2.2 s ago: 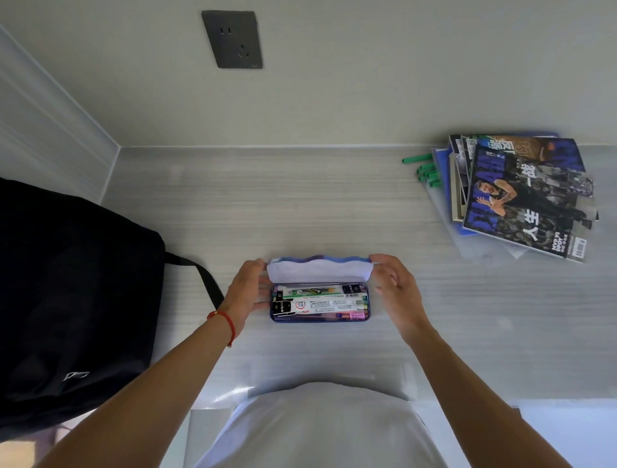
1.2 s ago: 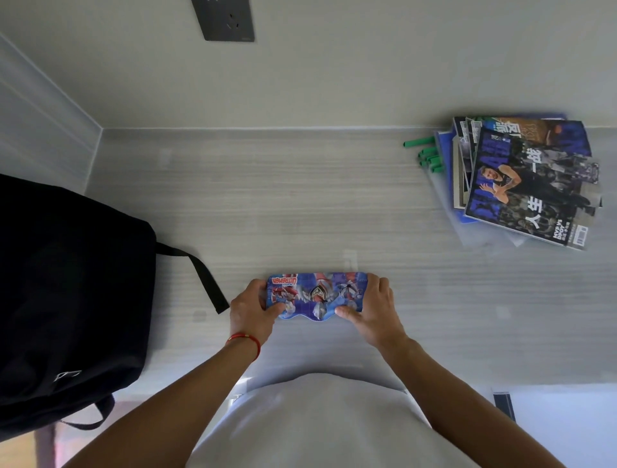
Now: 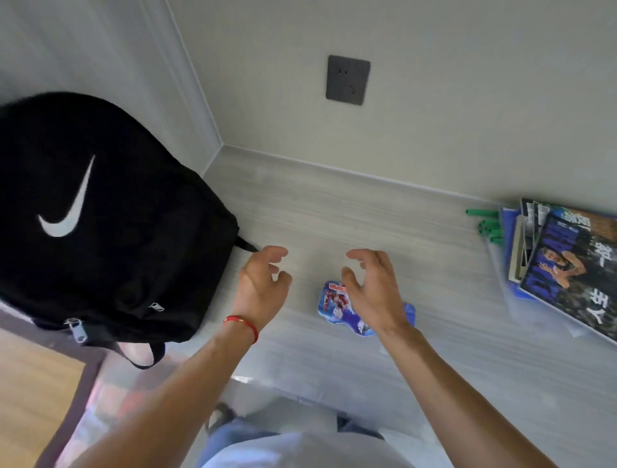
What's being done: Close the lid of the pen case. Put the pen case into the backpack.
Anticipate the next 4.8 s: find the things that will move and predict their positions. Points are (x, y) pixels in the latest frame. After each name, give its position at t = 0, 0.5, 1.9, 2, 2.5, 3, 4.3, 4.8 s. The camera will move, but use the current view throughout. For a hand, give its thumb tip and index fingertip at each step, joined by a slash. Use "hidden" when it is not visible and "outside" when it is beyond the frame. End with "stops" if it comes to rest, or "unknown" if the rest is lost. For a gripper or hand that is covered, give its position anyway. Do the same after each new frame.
black Nike backpack: (108, 222) (108, 222) (84, 245) (88, 243) (105, 238) (130, 250) (148, 244) (128, 241)
left hand: (280, 272)/(287, 252) (90, 272)/(101, 251) outside outside outside/(28, 105) (27, 120)/(33, 123) outside outside
right hand: (349, 270)/(349, 255) (120, 293)/(113, 278) outside outside/(2, 117) (27, 67)/(41, 76) (166, 117)/(166, 136) (251, 249)/(239, 219) (256, 252)/(250, 227)

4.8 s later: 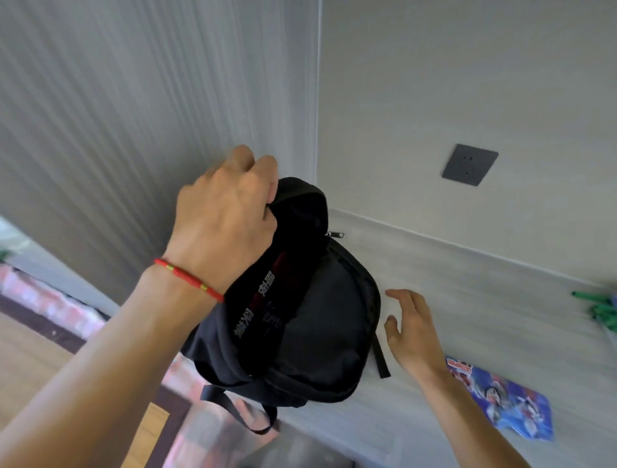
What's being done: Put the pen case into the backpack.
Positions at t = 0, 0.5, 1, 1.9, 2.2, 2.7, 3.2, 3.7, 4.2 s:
blue cartoon pen case: (501, 399) (501, 399) (467, 386) (412, 331) (311, 276) (251, 278) hidden hidden hidden
black Nike backpack: (284, 299) (276, 291) (270, 287) (271, 287) (269, 291) (274, 293) (273, 291) (269, 294) (268, 295)
left hand: (259, 201)/(261, 191) (303, 305)/(276, 292) (295, 300)/(277, 304) (303, 335)/(280, 313) (307, 333)/(279, 301) (306, 331)/(280, 306) (308, 313)/(272, 298) (277, 302)/(263, 302) (279, 303)/(271, 306)
right hand: (394, 321)/(387, 294) (418, 362)/(409, 339) (443, 388)/(448, 344) (410, 323)/(406, 320) (332, 299)/(336, 289) (258, 282)/(233, 273) (276, 281)/(242, 281) (268, 281)/(246, 283) (269, 284)/(251, 281)

